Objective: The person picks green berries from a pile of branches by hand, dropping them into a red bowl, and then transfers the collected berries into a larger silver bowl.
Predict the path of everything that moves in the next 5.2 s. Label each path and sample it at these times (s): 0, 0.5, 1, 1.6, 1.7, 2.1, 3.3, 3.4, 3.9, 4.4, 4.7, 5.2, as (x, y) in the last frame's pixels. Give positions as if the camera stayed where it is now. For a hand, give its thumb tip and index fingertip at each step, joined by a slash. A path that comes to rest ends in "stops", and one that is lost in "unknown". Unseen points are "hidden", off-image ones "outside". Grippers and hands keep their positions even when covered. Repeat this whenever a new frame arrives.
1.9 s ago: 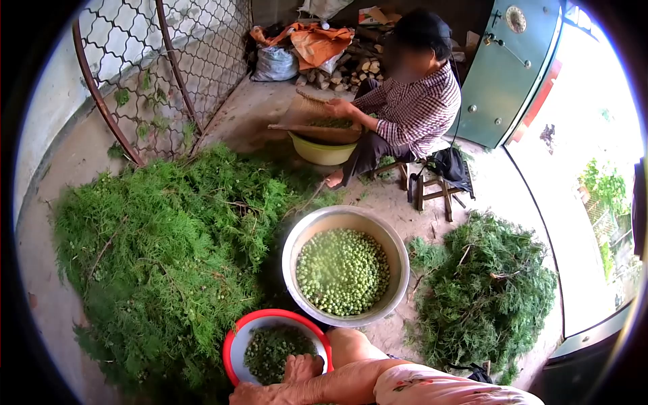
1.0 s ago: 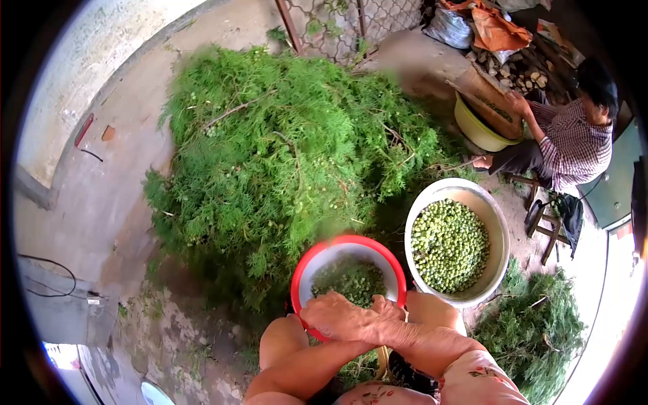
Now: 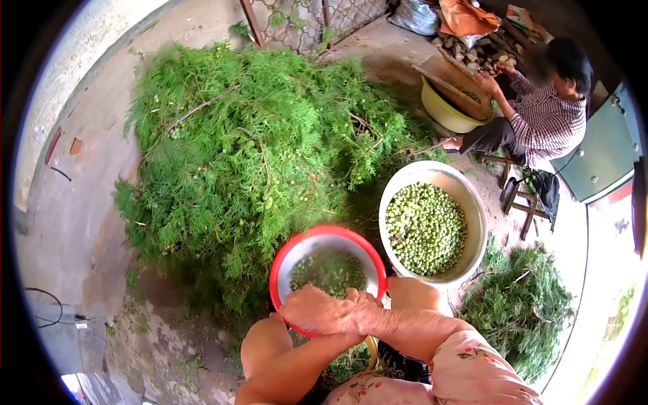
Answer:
leafy green branch with berries: hidden hidden (363, 159) (363, 174) (364, 180) (381, 147) (278, 378) (275, 372) (286, 351) (307, 333) (329, 336) (322, 327)
left hand: (369, 316)/(367, 312) (371, 313)/(370, 312) (357, 302)/(359, 296) (336, 294)/(342, 285) (335, 291)/(341, 282) (353, 241)/(349, 230) (317, 388)/(306, 377) (312, 389)/(299, 377) (319, 375)/(302, 364) (323, 357)/(306, 355) (332, 360)/(324, 357) (323, 342)/(316, 355)
right hand: (301, 316)/(299, 315) (314, 316)/(310, 313) (374, 194)/(373, 190) (381, 182)/(381, 180) (382, 190)/(385, 188) (391, 176)/(394, 182) outside/(330, 404) outside/(328, 400) (361, 366)/(364, 353) (356, 377)/(363, 373) (379, 383)/(379, 384) (365, 357)/(357, 353)

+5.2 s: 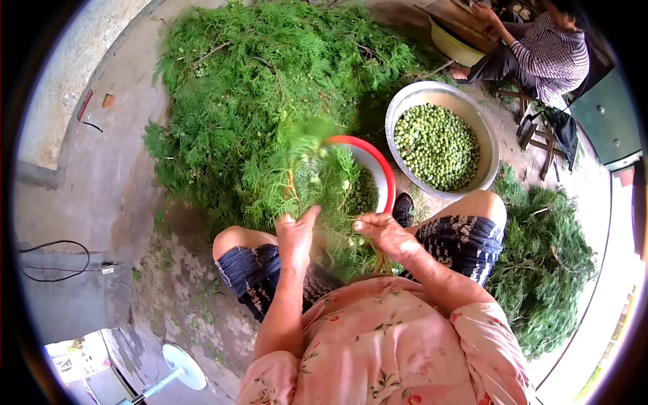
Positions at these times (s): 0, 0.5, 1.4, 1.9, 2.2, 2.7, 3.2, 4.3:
leafy green branch with berries: (312, 184) (332, 187) (299, 181) (312, 177) (307, 176) (297, 187) (288, 189) (326, 197)
left hand: (313, 203)/(306, 218) (325, 209)/(313, 219) (298, 204)/(286, 212) (312, 204)/(292, 211) (310, 194)/(296, 205) (306, 191)/(300, 196) (301, 209)/(286, 210) (325, 219)/(316, 214)
right hand: (355, 224)/(350, 226) (335, 246)/(340, 264) (358, 203)/(353, 186) (336, 242)/(340, 237) (334, 252)/(337, 249) (361, 278)/(373, 281) (361, 193)/(359, 180) (357, 185)/(355, 181)

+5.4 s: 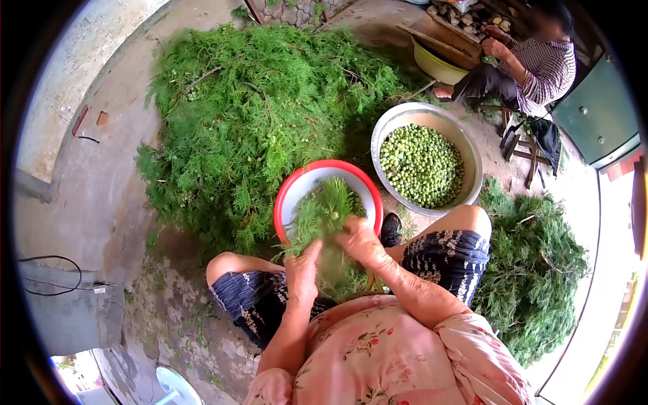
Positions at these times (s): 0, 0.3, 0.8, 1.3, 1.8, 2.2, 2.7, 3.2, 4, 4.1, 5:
leafy green branch with berries: (322, 223) (313, 227) (318, 226) (312, 232) (325, 227) (329, 244) (317, 249) (321, 219) (333, 236) (329, 239) (300, 216)
left hand: (317, 242)/(309, 241) (307, 243)/(301, 241) (314, 246)/(304, 242) (312, 244)/(308, 244) (329, 250)/(327, 252) (328, 260)/(325, 261) (308, 257)/(299, 249) (305, 254)/(307, 236) (314, 261)/(318, 246) (314, 262)/(317, 247) (320, 239)/(313, 231)
right hand: (334, 233)/(338, 229) (341, 211)/(343, 198) (329, 224)/(333, 214) (329, 235)/(324, 210) (328, 250)/(332, 231) (340, 225)/(336, 219) (354, 209)/(354, 196) (350, 215)/(342, 207) (329, 240)/(330, 234) (336, 224)/(337, 222) (331, 267)/(323, 224)

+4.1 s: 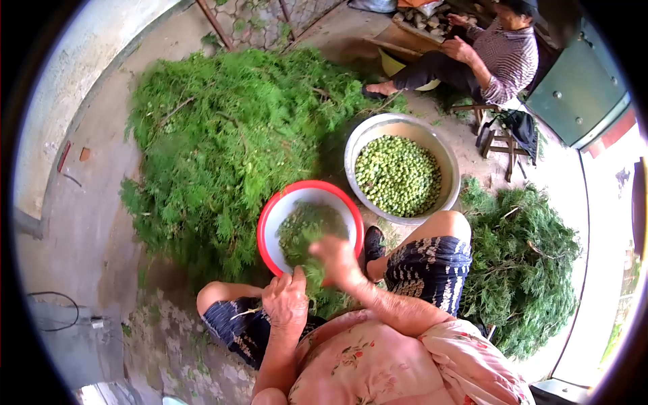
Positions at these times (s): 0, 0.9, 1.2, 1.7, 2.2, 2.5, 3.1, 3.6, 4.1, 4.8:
leafy green branch with berries: (308, 261) (277, 242) (297, 238) (281, 254) (289, 262) (501, 180) hidden hidden hidden hidden
left hand: (296, 284)/(297, 270) (297, 263)/(292, 255) (313, 275)/(300, 257) (314, 269)/(299, 253) (275, 256)/(278, 247) (277, 264)/(274, 262) (325, 303)/(321, 292) (327, 305)/(324, 291) (303, 333)/(298, 312) (383, 361)/(403, 331)
right hand: (313, 246)/(315, 243) (312, 287)/(299, 248) (324, 269)/(319, 255) (319, 284)/(322, 286) (327, 279)/(322, 260) (495, 219)/(506, 208) (428, 216)/(432, 206) (421, 220)/(425, 210) (383, 241)/(383, 236) (363, 242)/(365, 230)

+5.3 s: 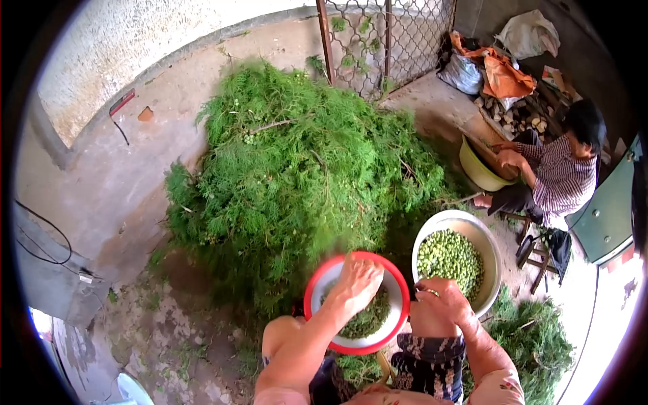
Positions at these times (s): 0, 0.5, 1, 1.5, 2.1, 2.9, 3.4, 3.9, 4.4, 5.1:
small green leafy sprig: hidden (339, 152) (338, 144) (319, 184) (327, 197) (357, 199) (351, 203) (351, 210) (335, 217) (364, 210)
left hand: (373, 279)/(375, 270) (344, 266)/(349, 258) (337, 261)/(342, 249) (323, 224)/(319, 217) (315, 211)/(315, 211) (338, 212)/(340, 209) (331, 206)/(332, 207) (322, 206)/(326, 209) (290, 207)/(293, 208) (343, 215)/(345, 217)
right hand: (419, 296)/(421, 287) (344, 186)/(343, 178) (338, 162)/(338, 148) (338, 179)/(341, 181) (351, 229)/(351, 227) (372, 211)/(370, 208) (349, 237)/(359, 233) (358, 239)/(361, 227) (371, 269)/(360, 256) (363, 238)/(370, 237)

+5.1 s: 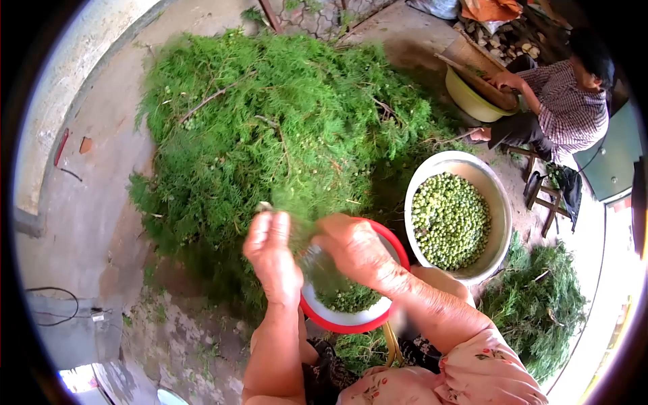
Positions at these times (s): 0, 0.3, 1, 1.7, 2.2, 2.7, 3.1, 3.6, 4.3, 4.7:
small green leafy sprig: (300, 211) (289, 214) (396, 187) hidden hidden hidden hidden hidden hidden hidden
green branch with curved brown stem: (288, 160) (288, 160) (288, 160) (288, 160) (282, 154) (265, 172) (219, 164) (226, 172) (285, 197) (289, 199)
left hand: (281, 214)/(284, 215) (246, 212)/(251, 207) (212, 227)/(211, 222) (186, 239)/(188, 239) (194, 226)/(197, 224) (189, 234)/(192, 232) (199, 223)/(198, 218) (232, 228)/(230, 237) (280, 224)/(280, 221) (281, 221)/(274, 225)
right hand: (317, 239)/(327, 235) (323, 229)/(332, 197) (427, 209)/(431, 210) (356, 195)/(358, 189) (279, 166)/(284, 161) (273, 207)/(273, 212) (246, 232)/(244, 226) (281, 231)/(267, 215) (319, 213)/(317, 191) (339, 195)/(337, 173)

